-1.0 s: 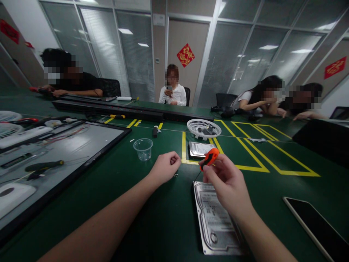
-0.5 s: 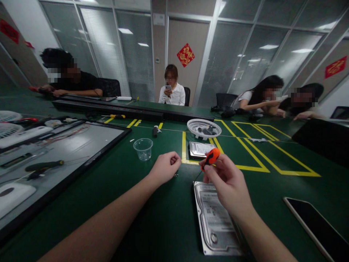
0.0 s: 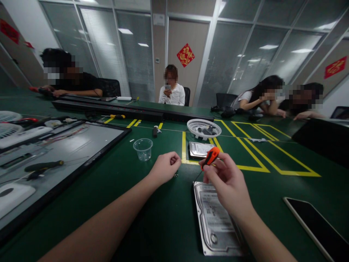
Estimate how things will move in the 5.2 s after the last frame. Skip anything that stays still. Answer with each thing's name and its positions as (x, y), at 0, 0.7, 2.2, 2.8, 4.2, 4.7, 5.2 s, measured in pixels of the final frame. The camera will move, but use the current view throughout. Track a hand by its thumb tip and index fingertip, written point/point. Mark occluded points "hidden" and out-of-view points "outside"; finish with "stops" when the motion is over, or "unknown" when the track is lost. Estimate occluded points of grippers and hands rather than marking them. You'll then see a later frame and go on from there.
right hand: (205, 166)/(208, 158) (205, 166)/(205, 160) (203, 166)/(208, 161) (204, 167)/(206, 160) (201, 167)/(209, 166) (202, 167)/(211, 164) (201, 168)/(206, 163)

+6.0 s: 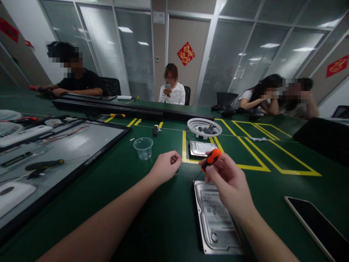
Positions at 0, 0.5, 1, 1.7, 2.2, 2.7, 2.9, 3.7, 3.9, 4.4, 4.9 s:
right hand: (206, 166)/(206, 159) (206, 166)/(206, 157) (206, 166)/(206, 158) (202, 168)/(206, 164) (203, 166)/(206, 161) (205, 165)/(207, 159) (203, 167)/(211, 162) (206, 166)/(205, 161) (202, 167)/(208, 164) stops

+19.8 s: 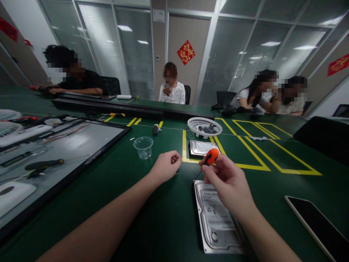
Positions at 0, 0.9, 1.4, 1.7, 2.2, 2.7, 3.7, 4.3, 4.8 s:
right hand: (203, 167)/(206, 164) (205, 166)/(208, 159) (205, 166)/(208, 158) (202, 167)/(209, 165) (202, 167)/(211, 166) (202, 167)/(208, 164) (203, 166)/(210, 163) (202, 166)/(208, 161) (203, 166)/(213, 162)

